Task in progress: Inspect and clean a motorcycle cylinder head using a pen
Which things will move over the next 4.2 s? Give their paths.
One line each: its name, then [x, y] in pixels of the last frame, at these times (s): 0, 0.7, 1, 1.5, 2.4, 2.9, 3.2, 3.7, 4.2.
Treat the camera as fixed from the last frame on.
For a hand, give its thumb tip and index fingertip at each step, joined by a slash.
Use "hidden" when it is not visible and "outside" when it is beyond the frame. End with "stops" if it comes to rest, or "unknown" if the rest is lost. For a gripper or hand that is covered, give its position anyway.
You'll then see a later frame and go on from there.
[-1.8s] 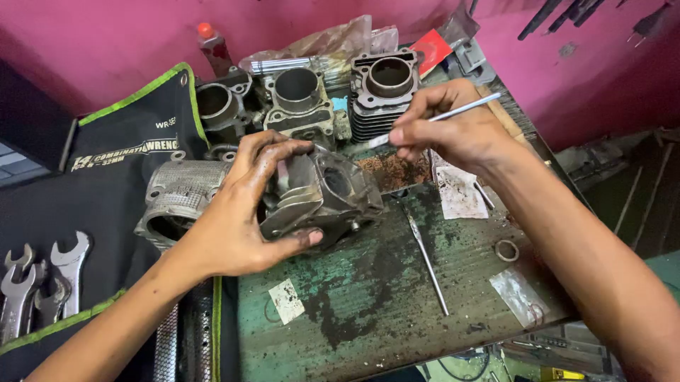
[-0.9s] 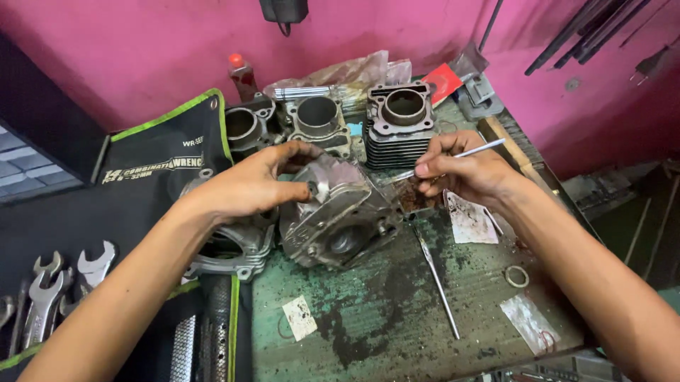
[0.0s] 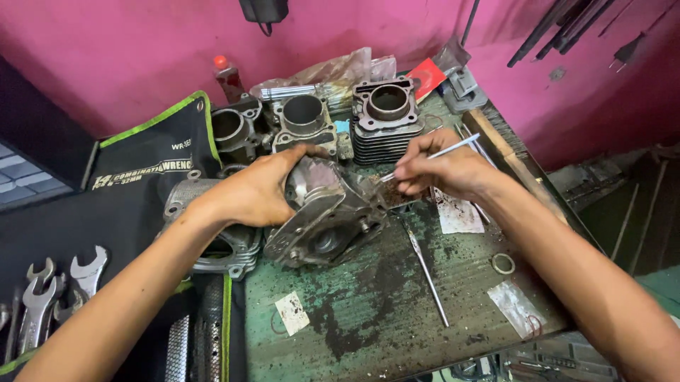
finned metal motorcycle cylinder head: [322, 213] [329, 216] [328, 203] [327, 220] [333, 213] [332, 213] [332, 219] [326, 228] [324, 225]
pen-like metal scraper tool: [427, 158] [423, 155] [434, 146] [440, 149] [434, 168] [444, 165] [445, 167] [427, 185] [430, 185]
left hand: [318, 230]/[329, 159] [303, 238]/[309, 170] [296, 221]/[311, 171] [278, 229]/[296, 209] [316, 229]/[343, 218] [309, 263]/[339, 149] [305, 262]/[359, 158] [342, 267]/[315, 157] [357, 251]/[298, 158]
right hand: [398, 172]/[400, 168] [400, 167]/[401, 161] [409, 159]/[409, 145] [404, 161]/[407, 146] [403, 176]/[413, 171] [408, 175]/[416, 170] [407, 175]/[417, 173] [390, 196]/[403, 194] [390, 197]/[399, 193]

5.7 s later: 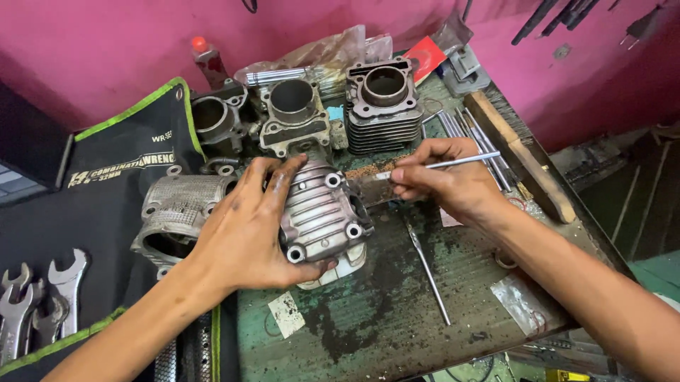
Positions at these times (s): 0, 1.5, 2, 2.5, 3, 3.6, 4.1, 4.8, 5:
pen-like metal scraper tool: [433, 167] [426, 171] [436, 173] [432, 181] [426, 178] [420, 178] [434, 167] stops
left hand: [323, 273]/[305, 156] [295, 277]/[303, 149] [279, 231]/[296, 154] [271, 225]/[301, 154] stops
right hand: [397, 174]/[408, 174] [387, 181]/[402, 176] [389, 181]/[404, 173] [391, 193]/[405, 189] [384, 186]/[400, 182] [380, 187]/[397, 182] [395, 176]/[406, 176] stops

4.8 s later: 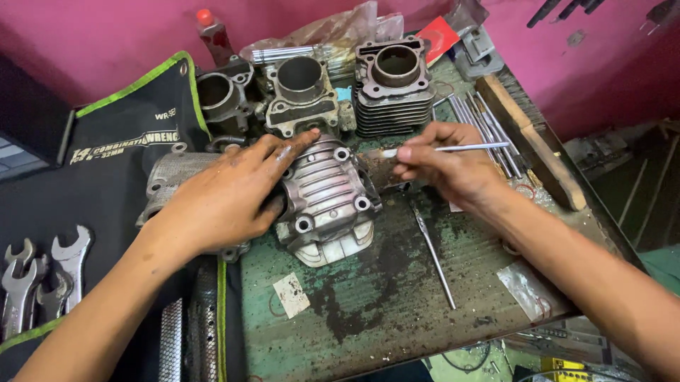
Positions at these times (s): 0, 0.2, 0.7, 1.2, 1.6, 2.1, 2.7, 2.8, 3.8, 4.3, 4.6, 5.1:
pen-like metal scraper tool: [444, 150] [445, 150] [443, 154] [428, 166] [453, 149] [443, 185] [445, 181] [443, 169] [452, 170] [450, 166] [444, 158] [436, 146]
right hand: [398, 160]/[410, 161] [400, 159]/[413, 158] [401, 163]/[411, 161] [394, 178]/[402, 180] [406, 159]/[415, 159] [401, 195]/[410, 197] [396, 190]/[410, 187] [395, 186]/[409, 183] [408, 197]/[422, 191] [408, 182]/[419, 181] [397, 174]/[407, 176] [394, 156]/[404, 153]

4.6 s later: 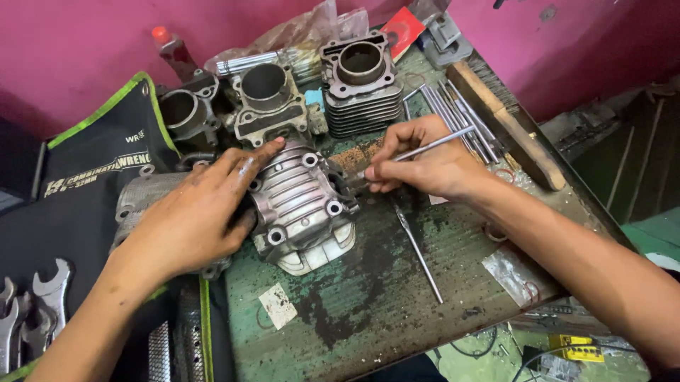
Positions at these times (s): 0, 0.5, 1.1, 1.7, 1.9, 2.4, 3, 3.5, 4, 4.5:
pen-like metal scraper tool: [413, 153] [405, 141] [392, 129] [390, 135] [392, 131] [401, 130] [397, 133] [399, 136] [408, 132] [409, 134]
left hand: [250, 217]/[281, 138] [250, 216]/[280, 137] [248, 217]/[275, 141] [246, 215]/[271, 139] [241, 220]/[272, 145] [238, 217]/[276, 148] [236, 221]/[272, 145] [238, 225]/[256, 149] stops
right hand: [370, 173]/[379, 174] [365, 155]/[374, 152] [354, 141]/[363, 139] [353, 151]/[364, 146] [356, 143]/[371, 135] [363, 144]/[375, 139] [363, 144]/[372, 142] [356, 151]/[367, 145] [369, 140]/[379, 134] [365, 146]/[374, 141]

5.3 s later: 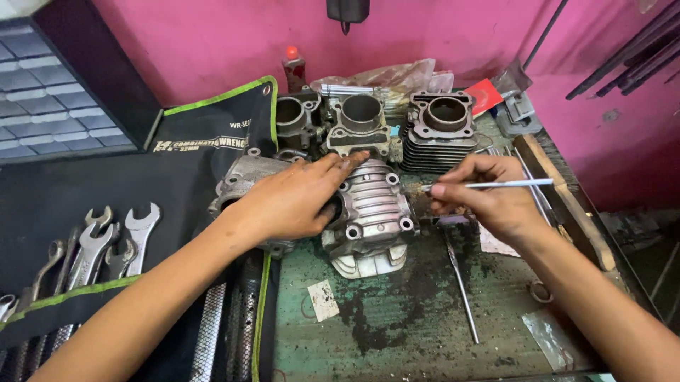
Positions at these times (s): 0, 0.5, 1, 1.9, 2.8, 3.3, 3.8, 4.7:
pen-like metal scraper tool: [483, 186] [485, 193] [488, 190] [505, 171] [490, 173] [483, 173] [485, 173] [494, 156]
left hand: [328, 210]/[359, 156] [326, 210]/[357, 157] [328, 209]/[357, 157] [339, 203]/[362, 151] [391, 185]/[380, 165] [396, 191]/[380, 168] [393, 183]/[385, 153] [392, 183]/[374, 164]
right hand: [433, 192]/[440, 185] [427, 196]/[435, 190] [430, 203]/[437, 201] [449, 175]/[458, 174] [446, 177]/[455, 179] [441, 177]/[447, 174] [445, 176]/[453, 180] [467, 161]/[460, 149]

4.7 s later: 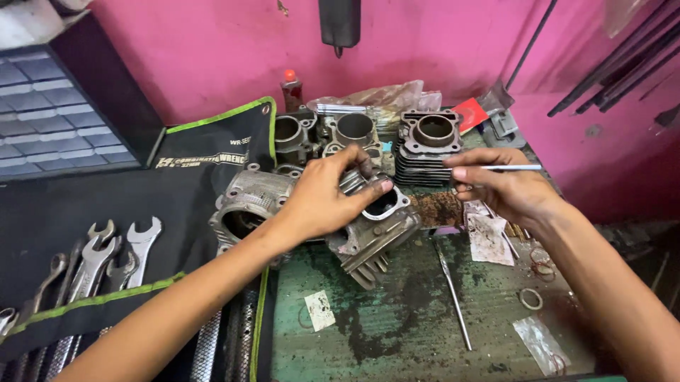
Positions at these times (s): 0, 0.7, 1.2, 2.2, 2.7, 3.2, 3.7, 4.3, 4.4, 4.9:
finned metal motorcycle cylinder head: [367, 225] [377, 217] [376, 219] [374, 221] [374, 221] [374, 221] [375, 220] [375, 220] [376, 220] [381, 216]
pen-like metal scraper tool: [480, 168] [474, 165] [478, 170] [482, 181] [479, 182] [489, 183] [501, 182] [515, 192] [512, 205] [517, 192]
left hand: [385, 192]/[368, 175] [383, 263]/[378, 165] [381, 266]/[377, 167] [383, 264]/[375, 166] [383, 265]/[375, 166] [382, 264]/[377, 165] [382, 263]/[377, 167] [383, 263]/[377, 165] [382, 264]/[378, 165] [386, 274]/[382, 164]
right hand: [456, 173]/[449, 162] [470, 161]/[461, 156] [477, 165]/[469, 159] [471, 179]/[467, 174] [474, 182]/[467, 178] [474, 184]/[469, 173] [480, 180]/[474, 172] [486, 188]/[488, 176] [483, 200]/[479, 188] [490, 188]/[492, 175]

